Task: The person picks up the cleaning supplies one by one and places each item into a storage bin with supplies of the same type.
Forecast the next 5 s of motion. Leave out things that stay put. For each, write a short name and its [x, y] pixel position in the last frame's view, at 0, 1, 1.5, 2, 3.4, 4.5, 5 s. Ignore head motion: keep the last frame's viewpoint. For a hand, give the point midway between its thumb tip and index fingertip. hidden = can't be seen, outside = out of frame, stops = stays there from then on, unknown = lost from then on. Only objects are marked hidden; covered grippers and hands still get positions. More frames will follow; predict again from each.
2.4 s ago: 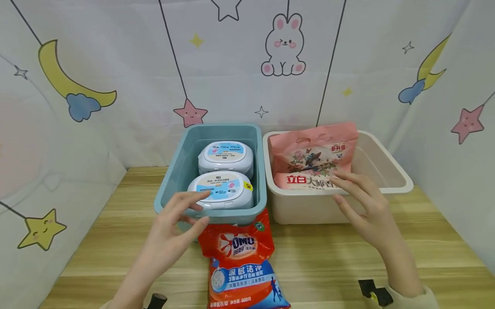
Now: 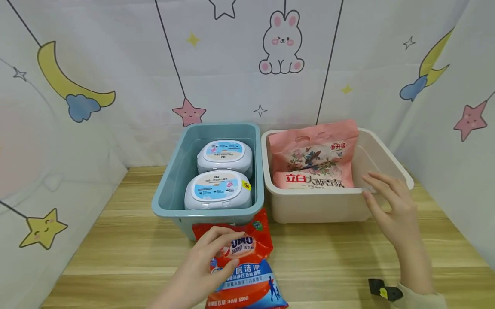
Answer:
left hand: [241, 247] [248, 272] [251, 280] [251, 281] [253, 285] stops

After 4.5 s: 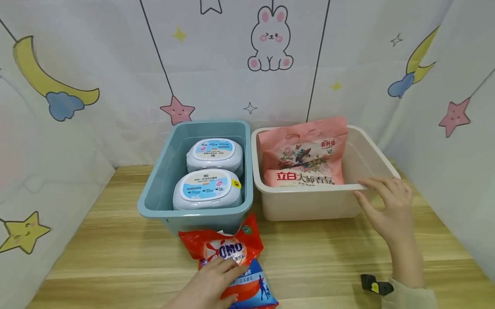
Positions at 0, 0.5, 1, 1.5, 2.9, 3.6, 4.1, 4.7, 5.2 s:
red and blue OMO detergent bag: [230, 267] [229, 269] [230, 271] [233, 275] [248, 272] [255, 269] [265, 268] [273, 271] [282, 272]
left hand: [244, 283] [243, 286] [243, 290] [246, 292] [262, 300] [268, 298] [279, 298] [289, 298] [297, 301]

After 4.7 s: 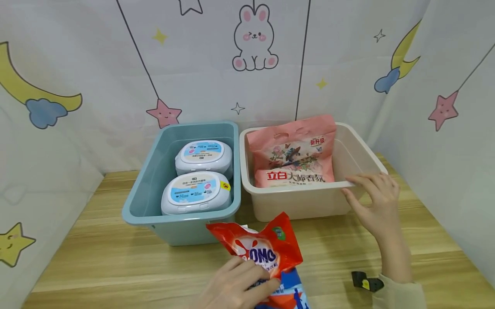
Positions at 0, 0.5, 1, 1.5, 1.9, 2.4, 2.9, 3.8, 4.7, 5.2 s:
red and blue OMO detergent bag: [261, 273] [270, 274] [275, 271] [281, 268] [285, 262] [290, 252] [295, 244] [301, 218] [296, 183] [293, 172]
left hand: [278, 300] [286, 303] [290, 302] [296, 302] [301, 299] [307, 291] [309, 286] [313, 239] [308, 202] [305, 190]

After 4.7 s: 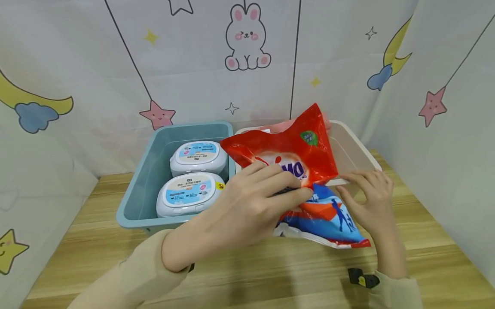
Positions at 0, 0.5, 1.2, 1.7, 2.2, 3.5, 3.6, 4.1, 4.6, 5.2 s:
red and blue OMO detergent bag: [289, 183] [286, 172] [284, 155] [287, 149] [285, 142] [278, 149] [278, 151] [277, 158] [274, 159] [275, 162]
left hand: [302, 201] [299, 190] [298, 170] [300, 162] [301, 148] [291, 153] [290, 155] [288, 163] [287, 167] [287, 174]

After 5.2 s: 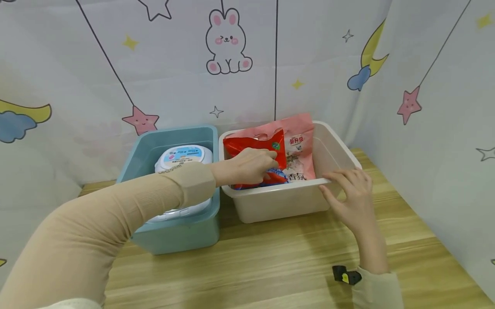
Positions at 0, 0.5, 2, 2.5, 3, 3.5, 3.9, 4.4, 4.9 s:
left hand: [271, 175] [269, 177] [271, 183] [270, 179] [270, 175] [264, 171] [261, 172] [257, 173] [250, 180]
right hand: [315, 182] [316, 182] [316, 182] [315, 181] [314, 181] [311, 175] [311, 168] [303, 163] [300, 162]

